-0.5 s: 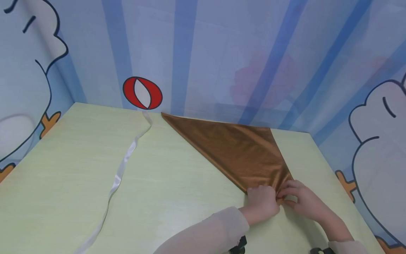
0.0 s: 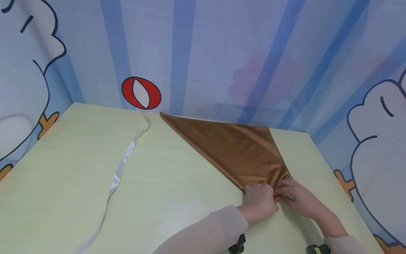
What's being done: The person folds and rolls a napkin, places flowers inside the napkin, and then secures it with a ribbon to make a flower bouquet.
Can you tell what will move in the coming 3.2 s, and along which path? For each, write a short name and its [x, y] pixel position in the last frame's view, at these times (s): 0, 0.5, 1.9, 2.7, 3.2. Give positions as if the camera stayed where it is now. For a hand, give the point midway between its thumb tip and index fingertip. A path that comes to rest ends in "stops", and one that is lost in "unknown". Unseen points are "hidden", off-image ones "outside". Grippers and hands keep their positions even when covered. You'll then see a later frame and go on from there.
left hand: [266, 197] [264, 193] [260, 188] [257, 188] [256, 184]
right hand: [268, 192] [268, 189] [264, 184] [260, 183] [257, 179]

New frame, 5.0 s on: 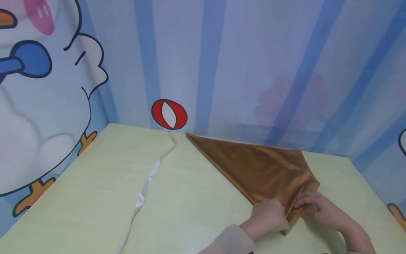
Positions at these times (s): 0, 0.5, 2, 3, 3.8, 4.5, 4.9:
left hand: [277, 219] [276, 216] [276, 216] [270, 209] [268, 217] [262, 226] [263, 228]
right hand: [289, 203] [288, 200] [287, 200] [285, 197] [282, 204] [278, 213] [277, 212]

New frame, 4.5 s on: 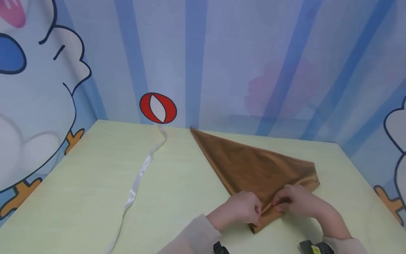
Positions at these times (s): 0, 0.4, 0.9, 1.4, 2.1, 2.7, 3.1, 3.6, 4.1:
left hand: [253, 215] [253, 217] [248, 210] [244, 205] [247, 207] [245, 204] [242, 204] stops
right hand: [268, 201] [267, 201] [268, 201] [265, 197] [268, 196] [264, 192] stops

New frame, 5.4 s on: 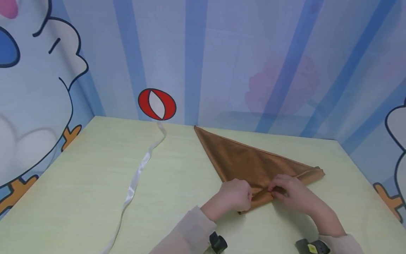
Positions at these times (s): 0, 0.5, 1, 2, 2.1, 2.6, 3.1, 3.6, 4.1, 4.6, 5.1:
brown satin napkin: [254, 168] [254, 168] [256, 170] [255, 172] [255, 172] [254, 171] [254, 176] [253, 175] [253, 175] [245, 179] [244, 178]
left hand: [240, 197] [238, 200] [239, 198] [235, 197] [236, 198] [236, 195] [234, 192] [234, 192] [227, 195] [219, 195] [219, 192]
right hand: [264, 188] [264, 189] [263, 190] [261, 190] [261, 190] [262, 190] [262, 190] [261, 190] [260, 191] [252, 196] [252, 196]

